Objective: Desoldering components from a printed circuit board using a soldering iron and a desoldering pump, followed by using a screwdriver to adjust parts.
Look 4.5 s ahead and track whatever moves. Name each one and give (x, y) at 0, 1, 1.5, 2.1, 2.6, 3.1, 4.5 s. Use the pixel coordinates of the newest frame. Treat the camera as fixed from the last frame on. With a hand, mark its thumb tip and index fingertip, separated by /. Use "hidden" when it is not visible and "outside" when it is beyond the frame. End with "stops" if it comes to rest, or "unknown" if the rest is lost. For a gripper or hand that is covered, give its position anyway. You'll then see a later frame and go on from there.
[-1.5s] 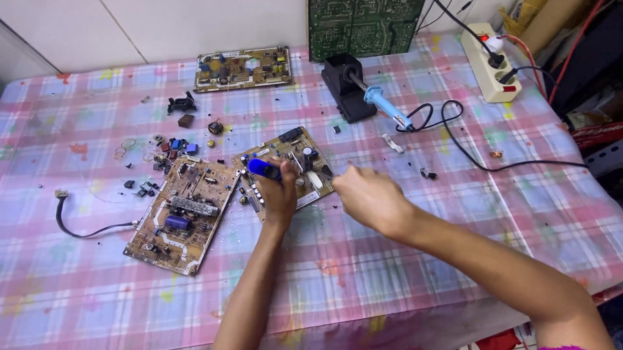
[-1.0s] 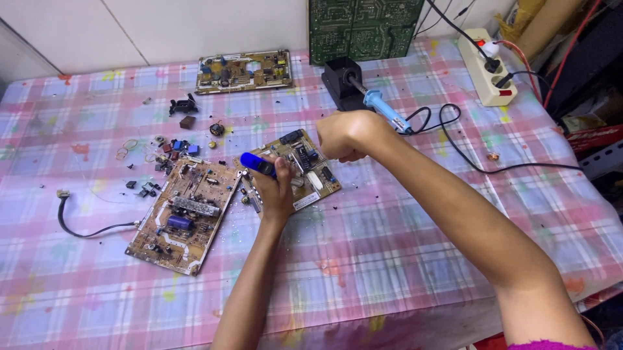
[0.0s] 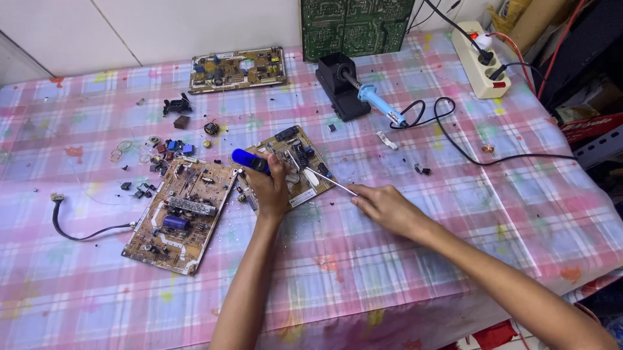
blue desoldering pump: (261, 166) (258, 166) (260, 166) (258, 164) (262, 166) (258, 165) (273, 177)
yellow-handled screwdriver: (354, 194) (349, 197) (353, 195) (351, 194) (353, 194) (352, 187) (335, 156)
left hand: (275, 156)/(272, 156) (272, 155)/(270, 156) (273, 157)/(270, 157) (271, 156)/(269, 155) (274, 157)/(272, 157) (271, 156)/(271, 156) (288, 163)/(280, 166)
right hand: (356, 200)/(345, 193) (352, 201)/(344, 199) (356, 201)/(340, 192) (356, 195)/(339, 190) (355, 193)/(342, 190) (356, 190)/(348, 189) (330, 150)/(330, 161)

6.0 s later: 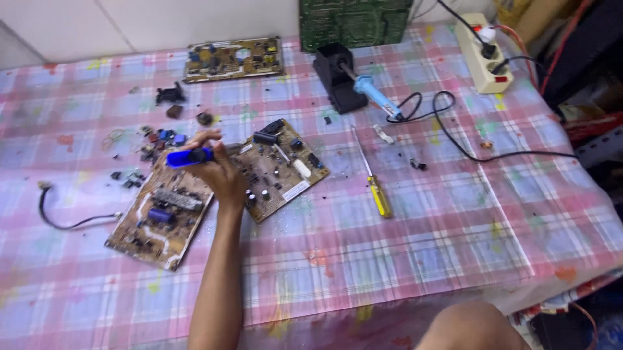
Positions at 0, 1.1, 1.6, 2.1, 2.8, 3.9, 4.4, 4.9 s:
blue desoldering pump: (202, 155) (221, 168) (220, 165) (204, 165) (190, 167) (183, 172) (158, 178) (180, 169)
square circuit board, brown top and green underside: (275, 169) (275, 169) (275, 169) (275, 169) (270, 167) (274, 158) (256, 151) (291, 149)
black cylindrical capacitor: (264, 138) (223, 128) (220, 120) stops
left hand: (218, 142)/(200, 144) (234, 150)/(220, 153) (234, 150)/(218, 150) (224, 154)/(199, 154) (210, 154)/(184, 155) (195, 152)/(172, 159) (170, 158)/(147, 166) (191, 152)/(170, 157)
right hand: outside (222, 118)/(214, 98) unknown

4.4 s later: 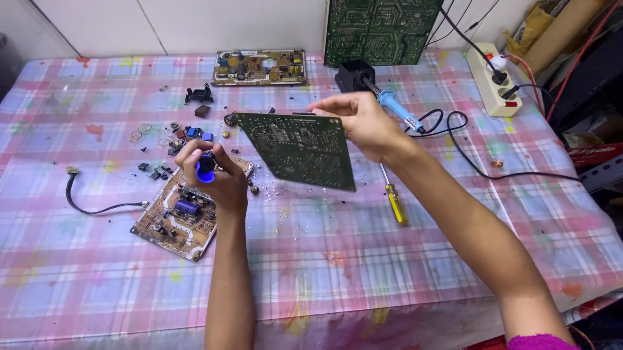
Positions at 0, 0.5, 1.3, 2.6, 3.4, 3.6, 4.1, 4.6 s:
blue desoldering pump: (206, 163) (226, 158) (241, 148) (260, 140) (295, 147) (311, 152) (315, 153) (329, 157)
square circuit board, brown top and green underside: (297, 149) (319, 153) (310, 159) (319, 157) stops
light blue soldering iron: (388, 99) (388, 99) (388, 99) (388, 99) (444, 130) (452, 135) (427, 148) (419, 155)
left hand: (218, 147)/(199, 151) (235, 144)/(219, 146) (257, 145)/(226, 132) (268, 137)/(251, 127) (308, 152)/(280, 135) (319, 156)/(296, 143) (322, 155)/(308, 145) (331, 163)/(329, 151)
right hand: (310, 115)/(309, 108) (356, 151)/(351, 145) (345, 170)/(347, 165) (385, 140)/(403, 120) (457, 133)/(469, 129) (472, 135)/(485, 132) (446, 150)/(446, 145) (439, 155)/(436, 149)

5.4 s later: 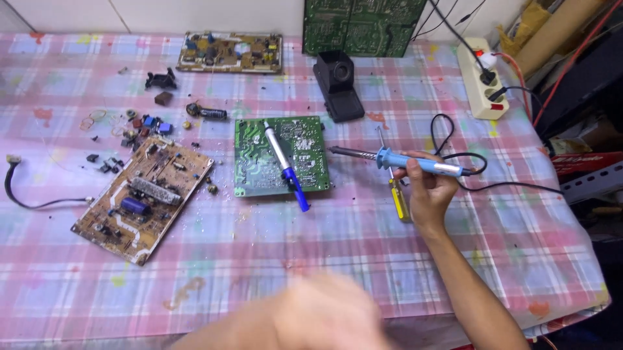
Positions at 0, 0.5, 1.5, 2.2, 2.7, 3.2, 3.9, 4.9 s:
blue desoldering pump: (285, 167) (285, 167) (271, 139) (266, 145) (257, 139) (261, 138) (270, 143) (269, 143)
light blue soldering iron: (390, 159) (394, 159) (380, 163) (378, 164) (378, 163) (381, 160) (380, 160) (375, 161)
left hand: (315, 308)/(318, 304) (376, 348)/(402, 307) (274, 141)/(266, 129) (279, 146)/(259, 129) (271, 142)/(248, 120) (271, 143)/(251, 124) (277, 147)/(260, 130) (277, 148)/(260, 130)
right hand: (410, 159)/(409, 155) (417, 158)/(415, 153) (399, 163)/(397, 157) (394, 166)/(393, 160) (392, 165)/(392, 162) (394, 158)/(396, 155) (395, 159)/(396, 156) (390, 162)/(391, 159)

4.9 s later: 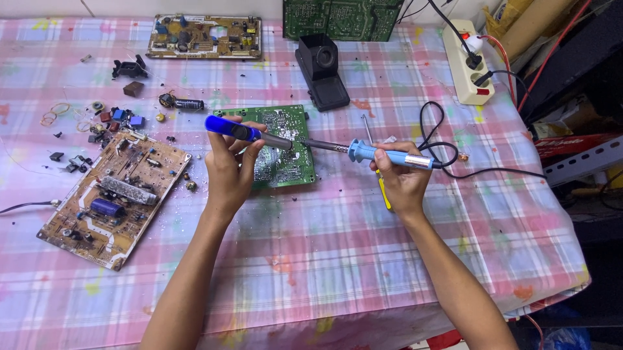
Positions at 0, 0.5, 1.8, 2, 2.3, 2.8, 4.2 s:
right hand: (377, 151)/(378, 148) (377, 145)/(378, 144) (383, 140)/(383, 143) (383, 139)/(384, 144) (383, 139)/(383, 145) (378, 148)/(380, 148) (386, 139)/(386, 145)

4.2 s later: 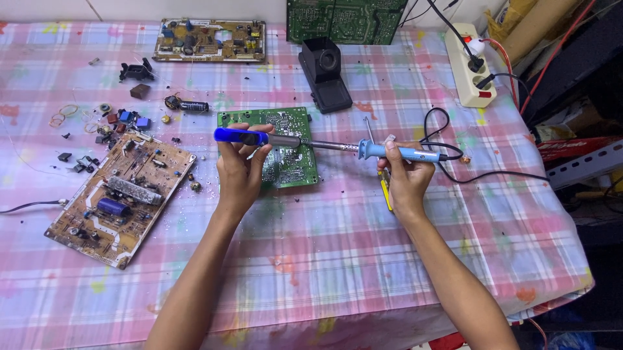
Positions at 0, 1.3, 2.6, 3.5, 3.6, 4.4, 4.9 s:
blue desoldering pump: (259, 138) (261, 102) (220, 157) (234, 147) (229, 151) (236, 139) (235, 139)
light blue soldering iron: (372, 150) (391, 147) (374, 150) stops
left hand: (265, 145)/(248, 129) (267, 101)/(245, 73) (228, 147)/(196, 155) (254, 147)/(237, 127) (253, 146)/(238, 134) (250, 138)/(233, 129) (250, 138)/(234, 127)
right hand: (388, 141)/(388, 147) (410, 140)/(409, 148) (391, 143)/(391, 145) (391, 143)/(391, 145) (391, 143)/(391, 145) (390, 143)/(390, 144) (393, 138)/(394, 140)

